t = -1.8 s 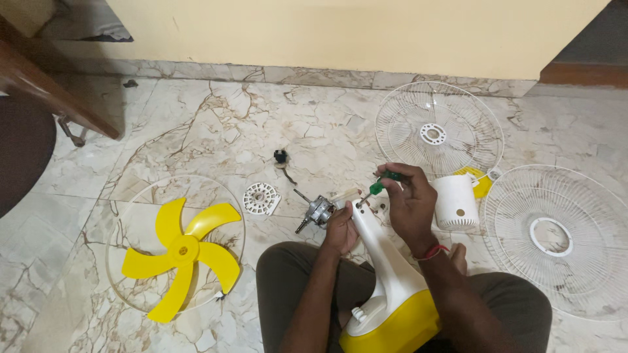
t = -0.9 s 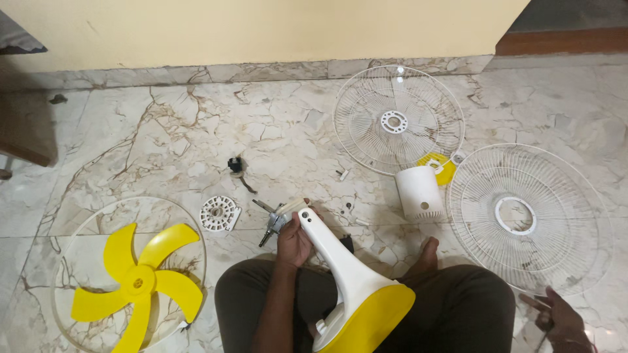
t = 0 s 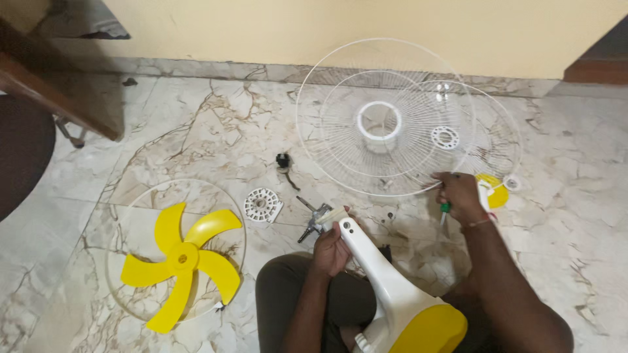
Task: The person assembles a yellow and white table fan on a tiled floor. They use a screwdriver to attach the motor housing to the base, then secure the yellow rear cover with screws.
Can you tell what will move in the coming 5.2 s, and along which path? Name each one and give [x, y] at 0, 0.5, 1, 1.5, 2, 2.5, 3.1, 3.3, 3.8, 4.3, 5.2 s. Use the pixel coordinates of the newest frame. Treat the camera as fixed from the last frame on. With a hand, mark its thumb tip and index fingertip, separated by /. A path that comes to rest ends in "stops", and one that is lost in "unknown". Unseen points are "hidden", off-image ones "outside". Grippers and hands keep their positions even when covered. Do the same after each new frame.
green-handled screwdriver: [444, 209] [385, 193] hidden hidden hidden hidden [562, 230] [449, 196] [372, 198] stops
yellow and white fan base: [400, 299] [391, 281] [397, 281] [395, 292] [397, 292] [394, 289] [399, 294] stops
white wire fan grille with plain center ring: [379, 121] [332, 126] [322, 124] stops
white plastic motor cover: [473, 201] [473, 201] [473, 201] [479, 209] [514, 220] [537, 236] [537, 228] stops
right hand: [439, 175]/[434, 178] [379, 165]/[378, 170] [412, 176]/[426, 168] [468, 221]/[511, 209] [509, 238]/[543, 219] [517, 261]/[536, 256] [584, 226]/[591, 215] [473, 186]/[482, 178] [371, 191]/[378, 181] stops

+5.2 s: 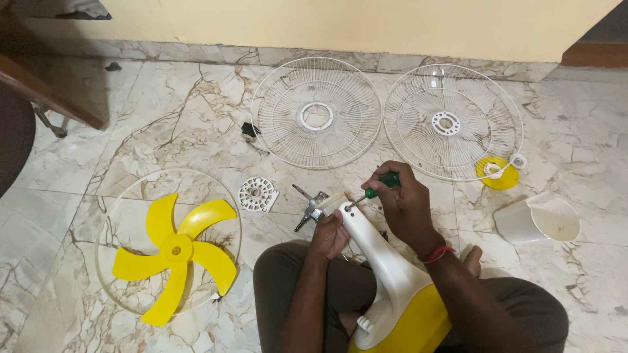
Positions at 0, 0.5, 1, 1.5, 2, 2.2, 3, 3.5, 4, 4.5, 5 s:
green-handled screwdriver: [373, 191] [373, 192] [369, 192] [370, 192] [370, 192] [366, 195] [357, 195] [356, 195] [356, 194] [354, 192] [350, 193]
right hand: [373, 182]/[379, 172] [373, 183]/[379, 173] [369, 184]/[371, 171] [371, 185]/[372, 170] [369, 186]/[373, 166] [364, 194]/[364, 170] [366, 196]/[365, 176] [362, 195]/[366, 176] [363, 194]/[371, 175] [359, 195]/[361, 180] [347, 184]/[356, 174]

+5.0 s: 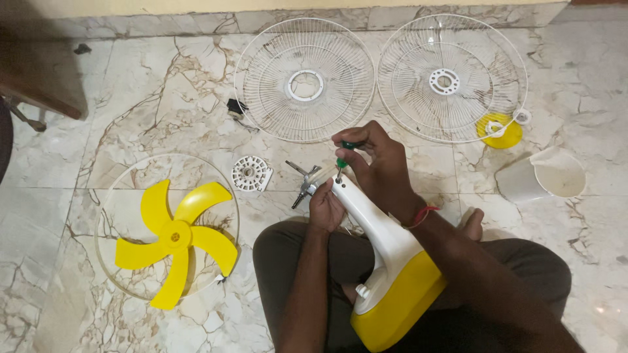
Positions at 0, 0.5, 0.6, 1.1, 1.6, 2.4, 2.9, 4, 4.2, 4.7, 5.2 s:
green-handled screwdriver: [341, 162] [344, 159] [344, 162] [349, 157] [355, 159] [348, 159] [344, 157] [351, 158] [352, 159] [354, 155] [358, 158]
left hand: [328, 179]/[340, 174] [331, 180]/[342, 171] [331, 181]/[343, 173] [331, 180]/[344, 172] [332, 181]/[342, 171] [331, 182]/[345, 173] [332, 191]/[333, 191] [335, 189]/[336, 189] stops
right hand: [337, 152]/[347, 141] [346, 151]/[346, 138] [345, 157]/[351, 142] [345, 160]/[353, 139] [342, 163]/[359, 146] [352, 158]/[358, 142] [346, 152]/[351, 133] [348, 149]/[354, 134] [352, 154]/[360, 139] [346, 158]/[355, 144] [343, 164]/[359, 150]

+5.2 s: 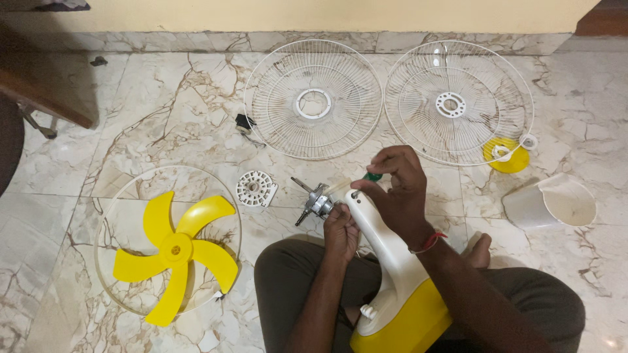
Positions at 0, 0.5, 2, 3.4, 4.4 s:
right hand: [354, 184]/[371, 170] [357, 183]/[373, 168] [356, 180]/[365, 164] [361, 179]/[376, 165] [371, 177]/[382, 161]

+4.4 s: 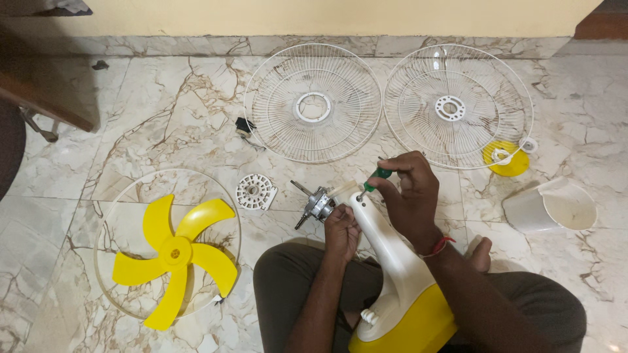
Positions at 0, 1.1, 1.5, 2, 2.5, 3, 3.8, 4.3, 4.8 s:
green-handled screwdriver: [372, 183] [371, 179] [372, 181] [375, 182] [372, 182] [375, 183] [381, 172] [384, 166] [387, 167]
left hand: [349, 209]/[351, 209] [348, 206]/[350, 210] [352, 209]/[353, 208] [352, 209]/[353, 209] [349, 208]/[351, 210] [351, 210]/[350, 210] [370, 175]/[375, 157] [384, 176]/[389, 165] [388, 179]/[390, 168]
right hand: [370, 180]/[381, 164] [378, 175]/[383, 159] [377, 178]/[383, 161] [372, 183]/[385, 164] [372, 180]/[381, 162] [375, 176]/[385, 160] [391, 160]/[392, 149] [392, 163]/[395, 148] [394, 164]/[397, 149]

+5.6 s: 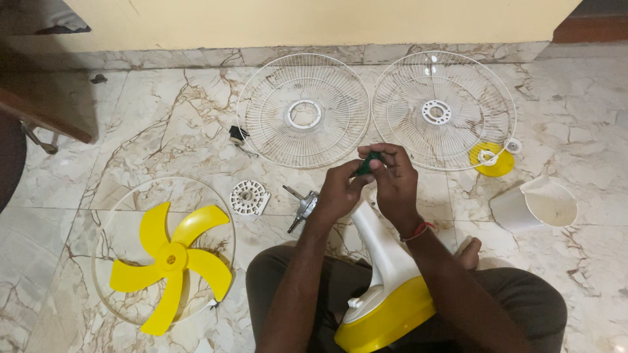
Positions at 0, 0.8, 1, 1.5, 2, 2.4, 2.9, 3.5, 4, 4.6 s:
green-handled screwdriver: [366, 167] [375, 174] [378, 173] [377, 174] [371, 176] [368, 173] [375, 175] [438, 210] [433, 228] [418, 230]
yellow and white fan base: [391, 277] [392, 278] [389, 277] [388, 277] [388, 275] [387, 274] [389, 277] [400, 294] [320, 277] [316, 288]
left hand: [372, 178]/[372, 168] [359, 208]/[355, 203] [358, 208]/[352, 200] [358, 208]/[356, 200] [356, 207]/[355, 199] [355, 207]/[354, 197] [359, 209]/[356, 198] [393, 214]/[375, 199] [405, 216]/[390, 183] [392, 220]/[375, 176]
right hand: [371, 164]/[374, 150] [370, 169]/[392, 150] [378, 170]/[403, 150] [373, 174]/[401, 151] [370, 172]/[390, 156] [367, 171]/[383, 154] [378, 169]/[395, 152] [454, 206]/[498, 198] [457, 228]/[431, 235] [437, 230]/[420, 227]

